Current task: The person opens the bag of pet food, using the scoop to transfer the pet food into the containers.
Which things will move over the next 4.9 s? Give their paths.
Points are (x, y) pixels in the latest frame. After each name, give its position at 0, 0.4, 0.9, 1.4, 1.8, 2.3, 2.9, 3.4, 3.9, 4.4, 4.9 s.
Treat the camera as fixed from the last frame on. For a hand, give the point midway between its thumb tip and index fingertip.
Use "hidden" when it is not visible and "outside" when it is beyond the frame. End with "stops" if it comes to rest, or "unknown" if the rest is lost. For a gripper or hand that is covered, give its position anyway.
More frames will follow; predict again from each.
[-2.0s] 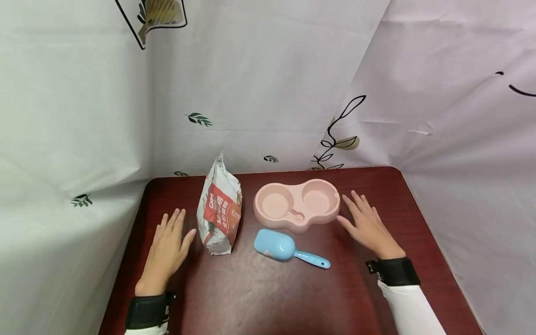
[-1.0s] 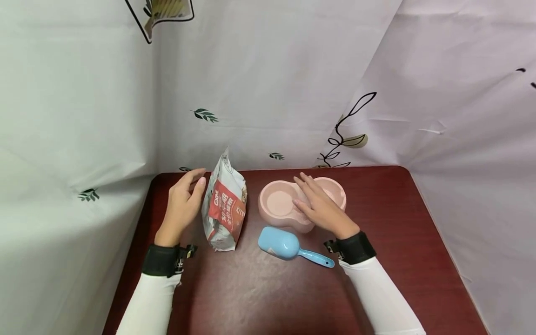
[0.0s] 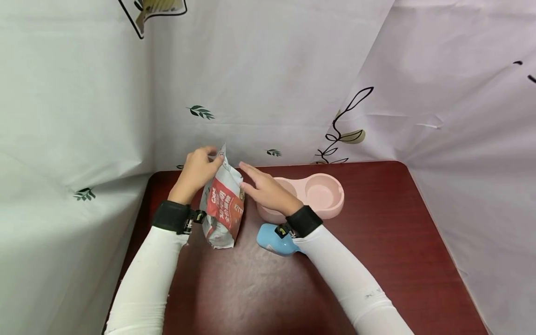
red and white pet food bag: (223, 202) (223, 202) (222, 202) (222, 203) (223, 202) (223, 203) (227, 216) stops
left hand: (219, 151) (220, 153) (219, 152) (218, 152) (217, 153) (216, 158) (230, 173) (236, 174) (236, 180) stops
right hand: (240, 174) (225, 173) (220, 169) (218, 167) (218, 164) (219, 166) (234, 175) (239, 177) (240, 179) (242, 180) (246, 182)

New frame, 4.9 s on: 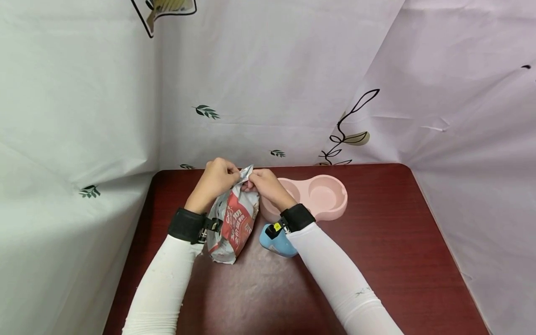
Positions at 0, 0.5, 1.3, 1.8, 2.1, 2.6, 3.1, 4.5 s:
left hand: (237, 179) (240, 177) (236, 183) (234, 183) (240, 185) (229, 188) (226, 187) (216, 190)
right hand: (250, 182) (247, 183) (246, 188) (252, 191) (246, 192) (249, 196) (257, 198) (263, 210)

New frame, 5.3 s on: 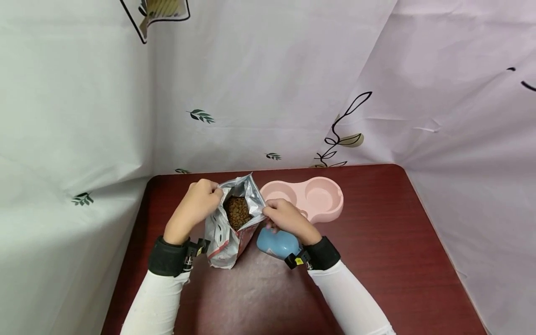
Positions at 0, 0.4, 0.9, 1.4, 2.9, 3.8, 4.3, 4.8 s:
red and white pet food bag: (232, 222) (231, 222) (213, 210) (211, 202) (214, 205) (216, 209) stops
left hand: (212, 195) (215, 193) (204, 183) (213, 187) (215, 195) (232, 203) stops
right hand: (267, 217) (257, 208) (235, 211) (232, 213) (266, 226) (262, 229) (283, 231) (305, 240)

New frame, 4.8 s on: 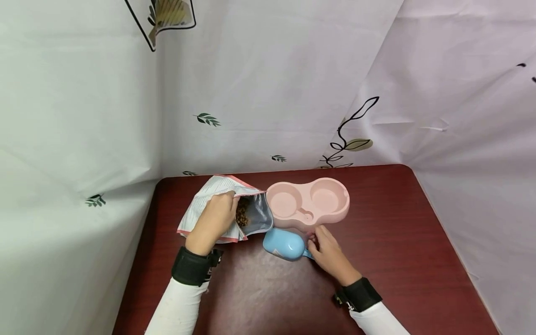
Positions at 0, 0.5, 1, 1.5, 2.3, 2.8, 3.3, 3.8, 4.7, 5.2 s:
blue plastic scoop: (292, 247) (293, 248) (293, 248) (294, 246) (314, 232) (300, 225) (279, 219) (275, 218) (258, 216) (249, 218)
right hand: (311, 241) (309, 256) (309, 255) (311, 255) (328, 246) (319, 241) (298, 228) (292, 224) (264, 222) (256, 222)

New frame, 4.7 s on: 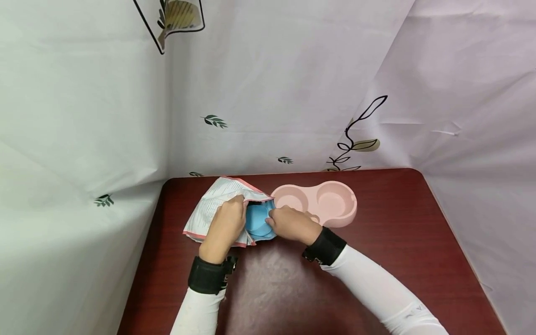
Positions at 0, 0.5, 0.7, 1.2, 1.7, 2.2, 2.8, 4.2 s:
blue plastic scoop: (264, 219) (255, 220) (254, 220) (254, 219) (255, 219) (260, 219) (264, 219) (319, 211)
left hand: (245, 206) (245, 207) (245, 207) (242, 202) (241, 198) stops
right hand: (270, 224) (262, 224) (260, 225) (260, 225) (264, 226) (272, 226) (282, 229) (339, 220)

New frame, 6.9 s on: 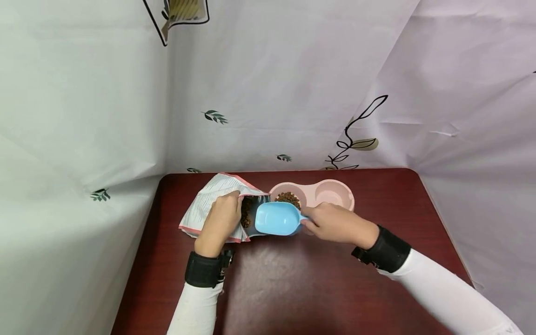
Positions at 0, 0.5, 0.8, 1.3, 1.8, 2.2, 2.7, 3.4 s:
blue plastic scoop: (287, 219) (269, 216) (261, 216) (254, 218) (252, 217) (255, 217) (262, 216) (265, 217)
right hand: (307, 225) (284, 221) (270, 221) (260, 222) (259, 223) (262, 222) (275, 227) (279, 227)

